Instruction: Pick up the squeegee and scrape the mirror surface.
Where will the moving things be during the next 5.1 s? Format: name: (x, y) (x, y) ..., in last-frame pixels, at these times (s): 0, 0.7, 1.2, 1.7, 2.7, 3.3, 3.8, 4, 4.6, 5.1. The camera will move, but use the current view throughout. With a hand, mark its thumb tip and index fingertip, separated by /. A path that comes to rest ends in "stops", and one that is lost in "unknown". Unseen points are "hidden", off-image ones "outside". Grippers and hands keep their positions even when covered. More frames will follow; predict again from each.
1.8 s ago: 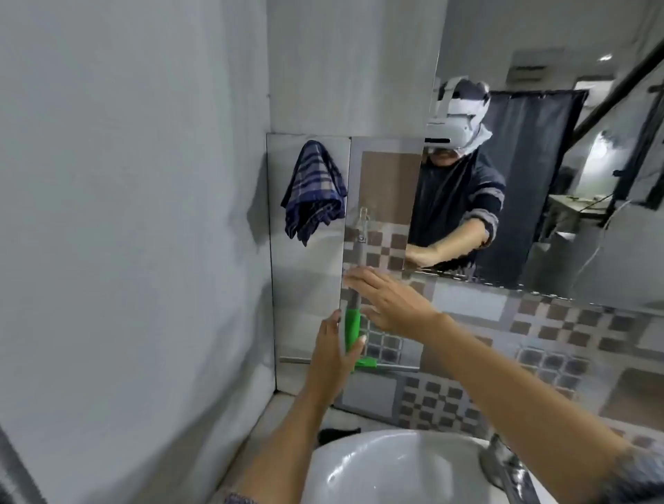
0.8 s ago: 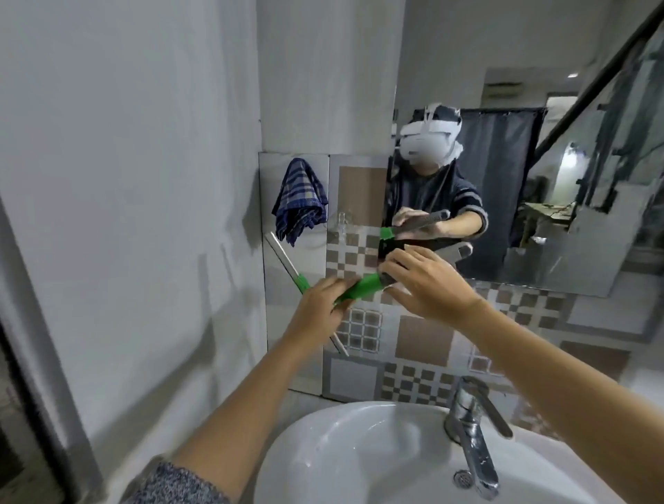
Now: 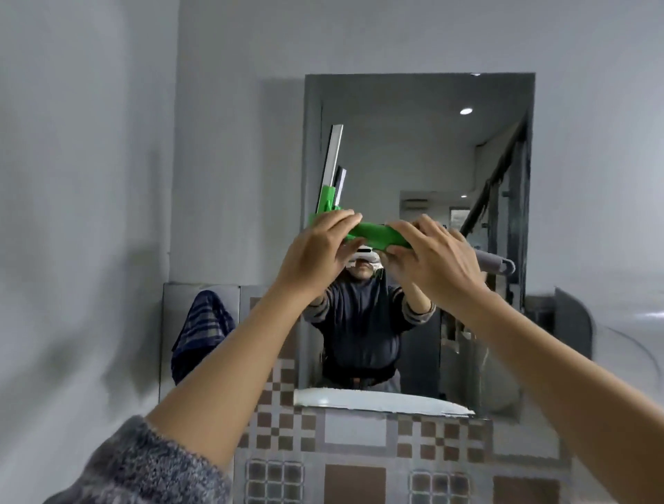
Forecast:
green and grey squeegee: (373, 235) (348, 139) (350, 143) (373, 141) (500, 145) (512, 177) (463, 186) (430, 179) (369, 178) (382, 184)
left hand: (361, 237)/(356, 210) (346, 283)/(324, 248) (347, 286)/(324, 249) (348, 287)/(324, 249) (350, 289)/(324, 249) (349, 291)/(324, 251) (337, 299)/(322, 253) (335, 301)/(323, 254) stops
right hand: (392, 244)/(392, 221) (365, 141)/(362, 129) (365, 141)/(361, 127) (391, 138)/(386, 129) (529, 152)/(521, 155) (521, 196)/(516, 198) (451, 190)/(444, 208) (418, 178)/(409, 196) (359, 190)/(370, 202) (384, 200)/(399, 201)

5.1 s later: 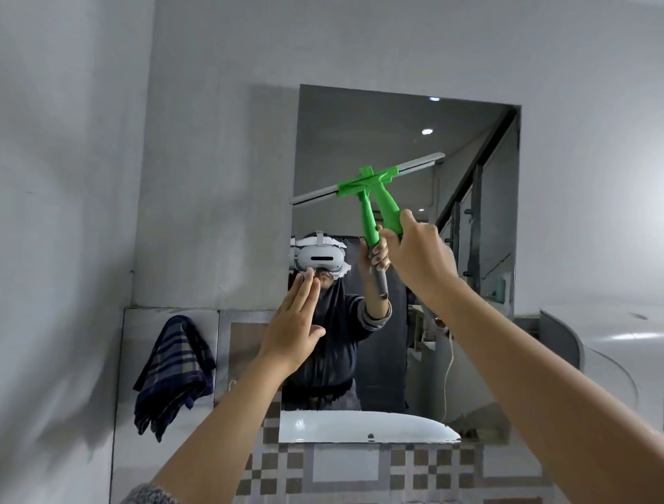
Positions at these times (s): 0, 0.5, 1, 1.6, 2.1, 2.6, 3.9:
green and grey squeegee: (387, 206) (429, 210) (464, 231) (485, 266) (455, 300) (419, 297) (374, 265)
left hand: (324, 325)/(316, 275) (322, 322)/(317, 273) (322, 324)/(317, 273) (322, 326)/(316, 275) (307, 330)/(298, 281) (315, 337)/(311, 289) (309, 352)/(301, 306)
right hand: (388, 223)/(401, 224) (442, 222)/(443, 216) (480, 246)/(479, 236) (495, 290)/(498, 269) (452, 320)/(451, 320) (408, 302)/(404, 308) (380, 289)/(389, 276)

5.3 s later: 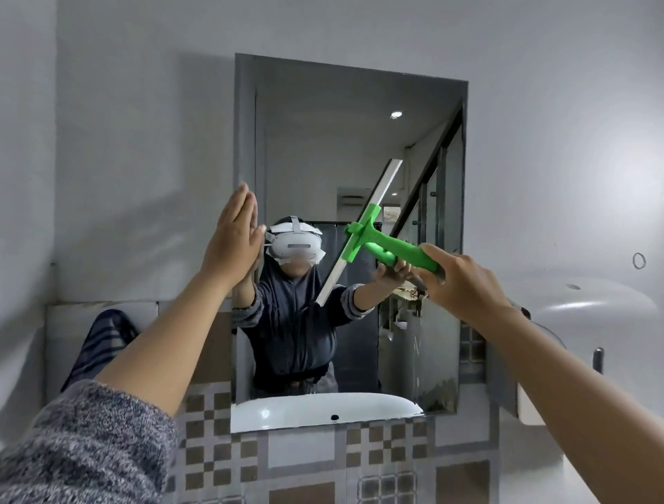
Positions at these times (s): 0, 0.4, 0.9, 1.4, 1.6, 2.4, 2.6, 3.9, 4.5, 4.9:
green and grey squeegee: (405, 251) (425, 281) (404, 322) (345, 340) (328, 346) (307, 365) (328, 367) (432, 399) (413, 430) (355, 446)
left hand: (261, 223)/(248, 186) (260, 228)/(248, 188) (258, 234)/(247, 193) (255, 242)/(245, 197) (253, 245)/(243, 199) (250, 255)/(235, 212) (250, 259)/(233, 218) (248, 264)/(234, 223) (248, 275)/(238, 238) (246, 283)/(231, 237)
right hand: (418, 267)/(415, 245) (429, 307)/(438, 283) (395, 344)/(395, 342) (325, 358)/(344, 344) (307, 368)/(326, 353) (303, 398)/(325, 364) (336, 393)/(346, 357) (434, 428)/(441, 404) (404, 448)/(403, 452) (336, 459)/(332, 466)

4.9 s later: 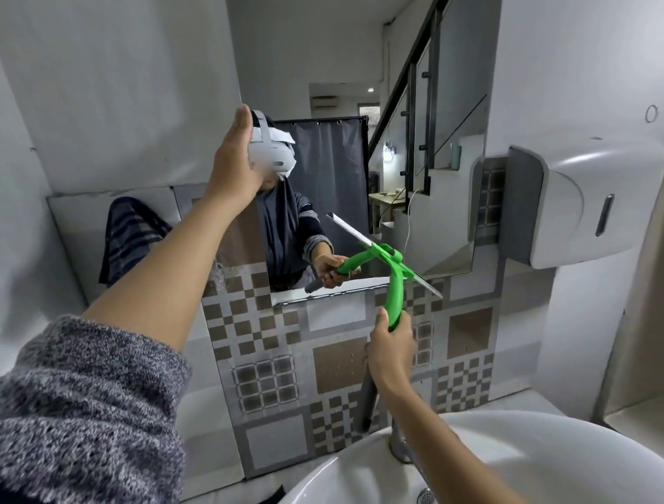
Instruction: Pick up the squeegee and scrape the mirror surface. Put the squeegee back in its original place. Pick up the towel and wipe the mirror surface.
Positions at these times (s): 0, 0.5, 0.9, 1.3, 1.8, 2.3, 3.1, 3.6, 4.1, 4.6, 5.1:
green and grey squeegee: (395, 297) (344, 303) (351, 324) (363, 354) (386, 361) (386, 353) (236, 399) (223, 408) (237, 397) (230, 388) (240, 385)
left hand: (264, 160)/(238, 104) (261, 173)/(244, 122) (265, 182)/(246, 132) (266, 204)/(249, 153) (367, 338)/(364, 306) (370, 371)/(366, 331) (244, 440)/(228, 399) (240, 446)/(218, 410) (252, 425)/(232, 398) (235, 412)/(228, 391) (83, 256)/(69, 237)
right hand: (380, 308)/(376, 315) (332, 327)/(335, 326) (349, 351)/(356, 339) (364, 380)/(371, 362) (391, 376)/(382, 344) (403, 348)/(383, 316) (221, 393)/(254, 316) (215, 411)/(226, 340) (228, 398)/(235, 336) (236, 383)/(234, 336) (191, 243)/(182, 221)

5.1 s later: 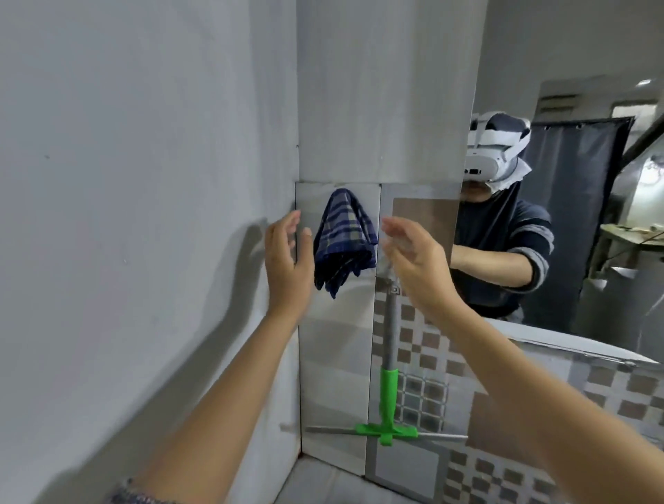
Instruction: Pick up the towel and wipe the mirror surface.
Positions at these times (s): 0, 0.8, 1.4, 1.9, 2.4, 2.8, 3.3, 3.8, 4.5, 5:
blue plaid towel: (344, 240) (372, 232) (594, 240) outside outside outside outside outside outside outside
left hand: (307, 231)/(302, 215) (350, 182)/(357, 168) (587, 175)/(580, 154) outside outside (574, 21)/outside (573, 36)/outside (572, 39)/outside (543, 136)/(522, 74) (538, 153)/(516, 89)
right hand: (384, 239)/(382, 218) (378, 176)/(364, 176) (644, 154)/(616, 140) outside outside outside outside outside outside outside

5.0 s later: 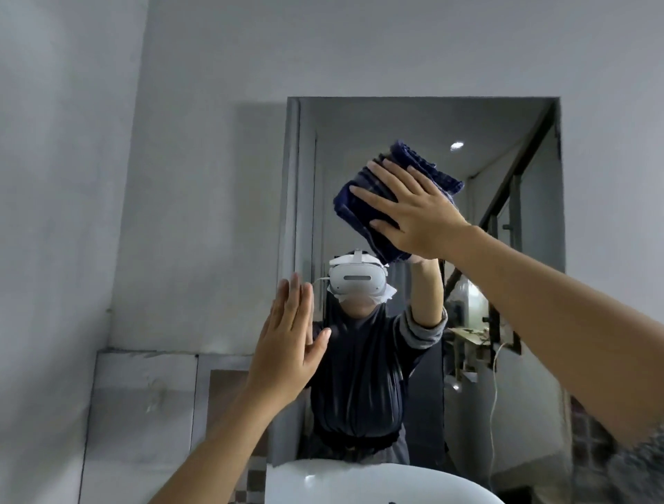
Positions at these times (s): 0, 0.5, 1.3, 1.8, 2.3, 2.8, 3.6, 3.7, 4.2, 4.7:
blue plaid towel: (396, 200) (506, 244) (336, 244) (474, 268) (479, 347) (336, 308) (520, 395) (509, 415) (395, 391) (363, 424)
left hand: (330, 332)/(306, 281) (331, 332)/(305, 281) (323, 388)/(286, 330) (324, 388)/(288, 329) (323, 416)/(279, 353) (312, 443)/(275, 376) (313, 442)/(275, 374) (307, 435)/(275, 372) (285, 323)/(283, 282) (287, 321)/(280, 283)
right hand: (370, 220)/(356, 187) (477, 228)/(506, 196) (305, 264)/(294, 227) (445, 284)/(436, 243) (443, 329)/(476, 297) (301, 325)/(298, 282) (486, 389)/(514, 351) (477, 400)/(510, 367) (360, 376)/(391, 343) (335, 453)/(314, 415)

